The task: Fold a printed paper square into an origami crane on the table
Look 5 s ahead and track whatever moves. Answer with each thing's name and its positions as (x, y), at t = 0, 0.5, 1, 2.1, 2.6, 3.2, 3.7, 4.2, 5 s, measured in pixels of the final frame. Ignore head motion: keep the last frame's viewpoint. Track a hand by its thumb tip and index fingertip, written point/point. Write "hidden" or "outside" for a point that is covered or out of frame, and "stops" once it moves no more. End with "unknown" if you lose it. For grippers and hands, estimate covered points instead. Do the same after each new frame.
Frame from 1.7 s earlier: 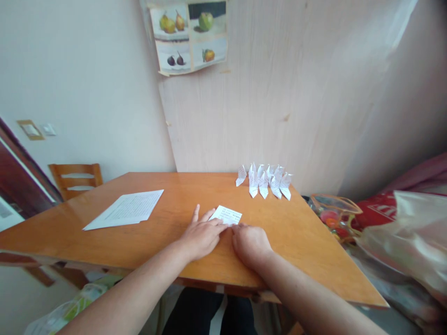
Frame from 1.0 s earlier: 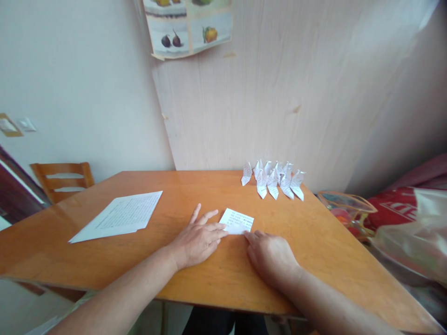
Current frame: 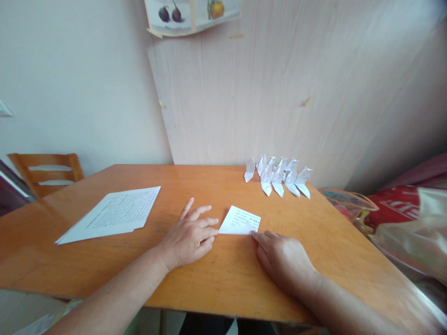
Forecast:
folded printed paper: (240, 222) (243, 222) (246, 221) (233, 230) (231, 231) (230, 233) (230, 232) (230, 230) (229, 228)
left hand: (211, 236)/(221, 237) (228, 229)/(234, 230) (241, 231)/(251, 231) (230, 230)/(240, 228) (225, 231)/(241, 229) (227, 233)/(240, 231) (229, 233)/(239, 233) (228, 234)/(241, 226) (225, 220)/(229, 212)
right hand: (262, 246)/(254, 238) (262, 245)/(255, 241) (261, 244)/(256, 242) (250, 220)/(249, 223) (249, 224)/(250, 227) (238, 236)/(240, 239) (231, 244)/(233, 249) (228, 254)/(229, 258) (245, 229)/(240, 227)

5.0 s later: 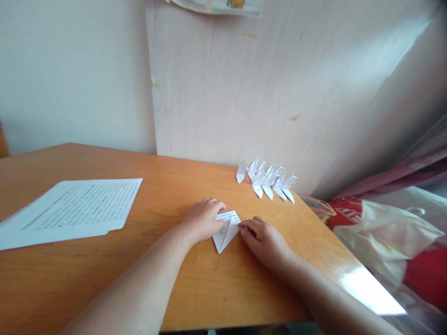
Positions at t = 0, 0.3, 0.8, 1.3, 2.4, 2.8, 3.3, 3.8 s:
folded printed paper: (226, 230) (227, 227) (243, 228) (248, 232) (247, 224) stops
left hand: (223, 221)/(226, 213) (218, 219)/(219, 213) (223, 229)/(233, 224) (234, 239)/(250, 225) (243, 232)/(242, 237) (239, 228)/(242, 230) (242, 226)/(237, 232) (241, 227)/(236, 230)
right hand: (245, 231)/(238, 229) (240, 236)/(238, 238) (251, 225)/(240, 225) (254, 224)/(243, 222) (268, 238)/(262, 233) (266, 233)/(261, 234) (272, 231)/(263, 233) (271, 228)/(267, 233)

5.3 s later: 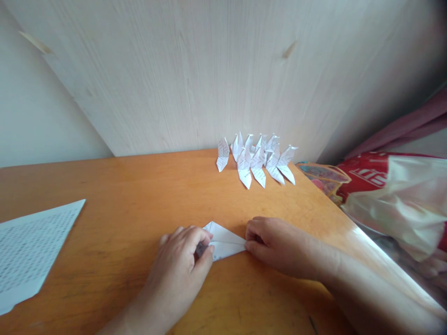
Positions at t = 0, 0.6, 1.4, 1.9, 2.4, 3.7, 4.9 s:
left hand: (209, 247)/(210, 248) (209, 247)/(211, 247) (207, 249)/(209, 240) (211, 249)/(218, 251) (211, 251)/(228, 248) (213, 252)/(231, 250) (208, 253)/(222, 245)
right hand: (255, 244)/(257, 250) (253, 243)/(256, 248) (252, 243)/(256, 249) (253, 244)/(256, 249) (254, 244)/(254, 245) (256, 259)/(237, 255) (239, 330)/(222, 266)

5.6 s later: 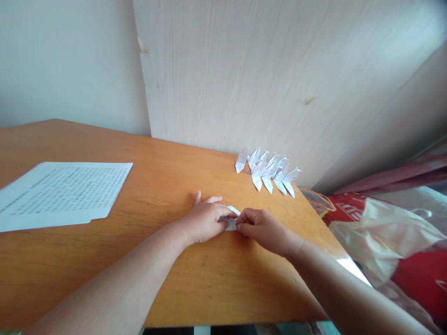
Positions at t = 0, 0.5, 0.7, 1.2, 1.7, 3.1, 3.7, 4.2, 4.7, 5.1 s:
left hand: (227, 223)/(240, 221) (226, 224)/(235, 200) (226, 224)/(235, 199) (227, 223)/(235, 199) (233, 227)/(237, 204) (224, 226)/(236, 215) (226, 227)/(236, 216) (227, 227)/(236, 217) (226, 226)/(236, 216) (226, 226)/(239, 213)
right hand: (243, 228)/(241, 230) (236, 229)/(239, 229) (235, 230)/(238, 229) (231, 230)/(238, 230) (236, 231)/(239, 230) (255, 231)/(258, 228) (261, 231)/(264, 228) (264, 231)/(265, 228) (271, 231)/(266, 227) (262, 225)/(263, 226)

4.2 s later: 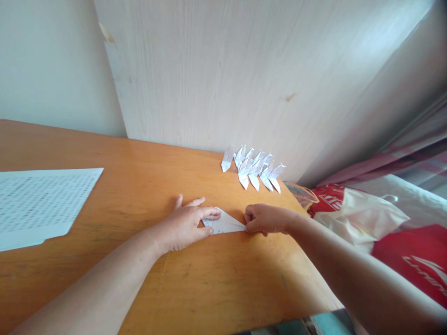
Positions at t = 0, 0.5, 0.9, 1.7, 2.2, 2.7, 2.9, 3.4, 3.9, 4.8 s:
folded printed paper: (223, 222) (224, 222) (225, 223) (218, 221) (225, 219) (229, 209) (226, 214) (219, 204) (219, 202) (226, 212)
left hand: (212, 230)/(222, 218) (211, 229)/(221, 218) (211, 229)/(225, 214) (207, 225)/(203, 206) (208, 219)/(210, 208) (219, 203)/(221, 208) (223, 209)/(226, 210) (216, 203)/(217, 202) (217, 202)/(218, 203) (223, 212)/(223, 213)
right hand: (251, 230)/(252, 227) (258, 230)/(253, 226) (249, 224)/(250, 226) (229, 222)/(229, 212) (229, 217)/(228, 210) (236, 210)/(233, 215) (233, 212)/(229, 219) (227, 224)/(227, 235) (227, 224)/(230, 235) (240, 211)/(234, 203)

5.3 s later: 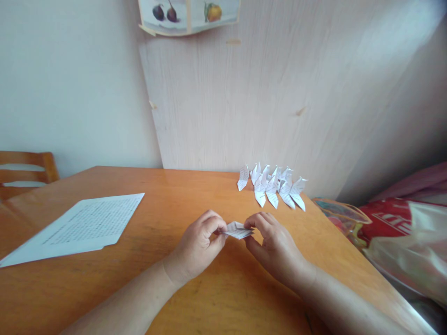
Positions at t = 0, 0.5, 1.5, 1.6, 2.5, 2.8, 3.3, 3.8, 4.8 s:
folded printed paper: (237, 231) (234, 243) (235, 239) (235, 239) (236, 238) (236, 238) (229, 271) (222, 299) (219, 287)
left hand: (225, 233)/(228, 236) (218, 250)/(223, 252) (226, 246)/(222, 253) (226, 244)/(221, 252) (232, 243)/(222, 248) (232, 243)/(222, 247) (225, 275)/(214, 282) (216, 302)/(204, 308) (217, 310)/(209, 301)
right hand: (252, 237)/(246, 232) (246, 254)/(245, 253) (244, 247)/(247, 250) (244, 246)/(247, 248) (244, 247)/(245, 247) (245, 247)/(244, 247) (246, 283)/(240, 281) outside/(233, 306) (234, 321)/(231, 304)

